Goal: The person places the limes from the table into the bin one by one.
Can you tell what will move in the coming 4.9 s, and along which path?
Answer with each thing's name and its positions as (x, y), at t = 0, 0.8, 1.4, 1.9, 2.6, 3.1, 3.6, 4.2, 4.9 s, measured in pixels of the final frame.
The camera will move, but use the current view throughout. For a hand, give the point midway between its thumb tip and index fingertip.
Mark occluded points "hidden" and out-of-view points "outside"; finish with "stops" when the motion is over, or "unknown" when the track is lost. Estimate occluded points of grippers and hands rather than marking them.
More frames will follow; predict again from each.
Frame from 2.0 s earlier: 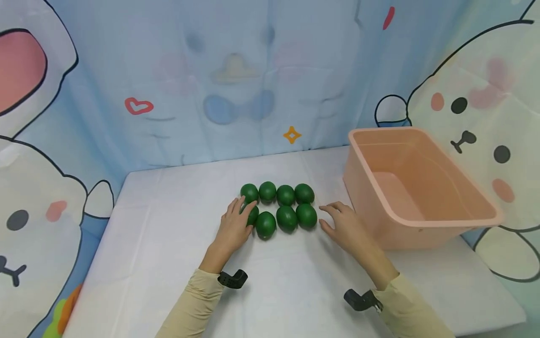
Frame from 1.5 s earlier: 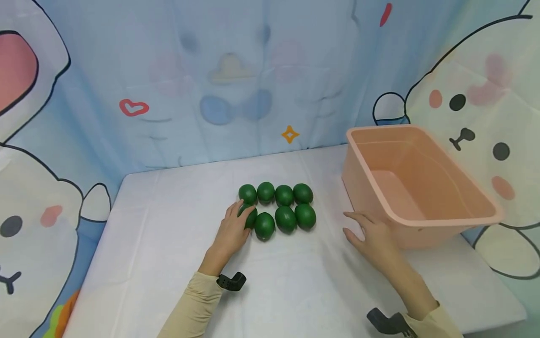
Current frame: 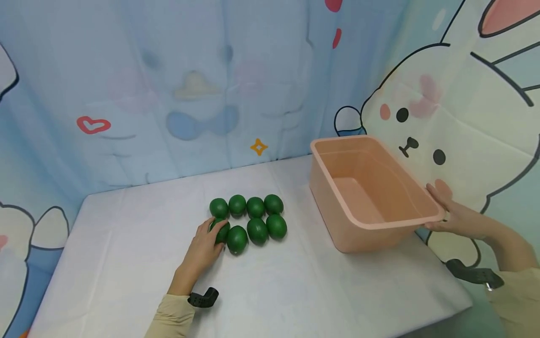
pink plastic bin: (371, 193) (357, 193) (347, 193) stops
green lime: (220, 231) (220, 231) (220, 231) (219, 231) (218, 227) (228, 218) (258, 206) (287, 196) (308, 199)
left hand: (242, 230) (242, 229) (242, 229) (242, 229) (240, 226) (251, 216) (280, 206) (305, 198) (324, 198)
right hand: (434, 201) (415, 200) (405, 202) stops

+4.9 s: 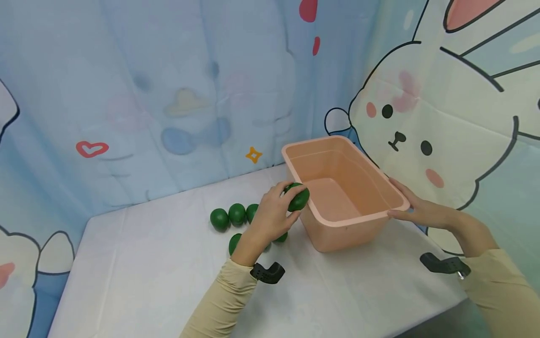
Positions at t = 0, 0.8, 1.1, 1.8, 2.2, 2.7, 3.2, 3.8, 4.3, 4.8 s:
green lime: (296, 197) (317, 198) (318, 197) (344, 207) stops
left hand: (317, 197) (332, 198) (334, 198) (331, 199) (310, 207) (299, 206) (303, 211) (300, 222) (298, 225) (299, 227)

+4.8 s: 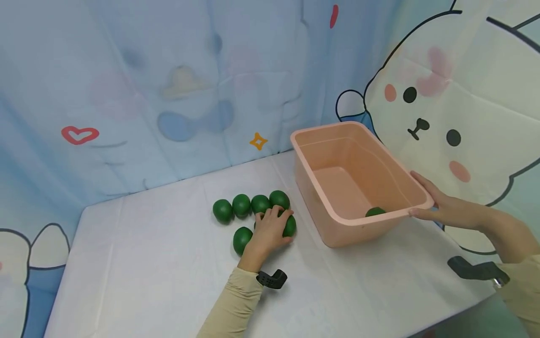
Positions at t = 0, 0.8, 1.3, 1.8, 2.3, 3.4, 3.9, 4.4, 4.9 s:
green lime: (286, 225) (290, 223) (294, 212) (302, 206) (312, 204) (322, 207) (323, 206) (328, 202) (329, 198)
left hand: (307, 222) (311, 221) (315, 209) (318, 206) (325, 211) (335, 215) (337, 214) stops

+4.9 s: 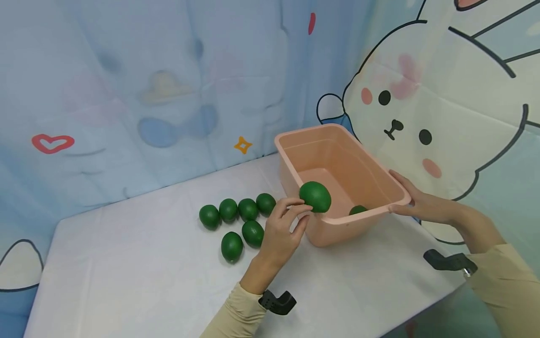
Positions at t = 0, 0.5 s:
green lime: (316, 197) (333, 192)

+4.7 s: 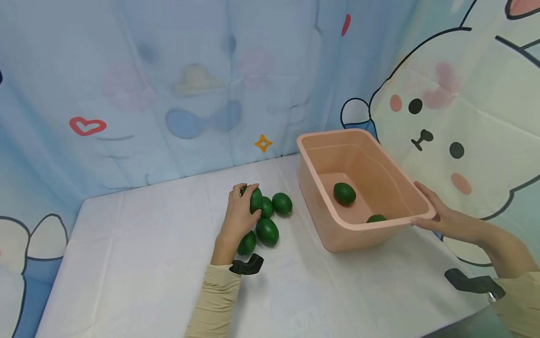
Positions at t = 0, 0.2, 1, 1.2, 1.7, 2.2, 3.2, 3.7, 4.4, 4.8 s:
green lime: (251, 199) (256, 198) (274, 200) (277, 200) (284, 199) (290, 197) (318, 205) (324, 205) (327, 204) (332, 205)
left hand: (275, 196) (279, 196) (296, 199) (299, 200) (306, 200) (310, 197) (336, 208) (335, 214) (337, 215) (341, 215)

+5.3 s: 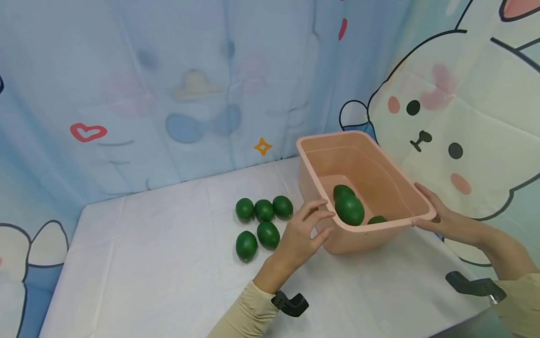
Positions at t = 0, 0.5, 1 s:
left hand: (347, 219) (339, 213) (314, 201)

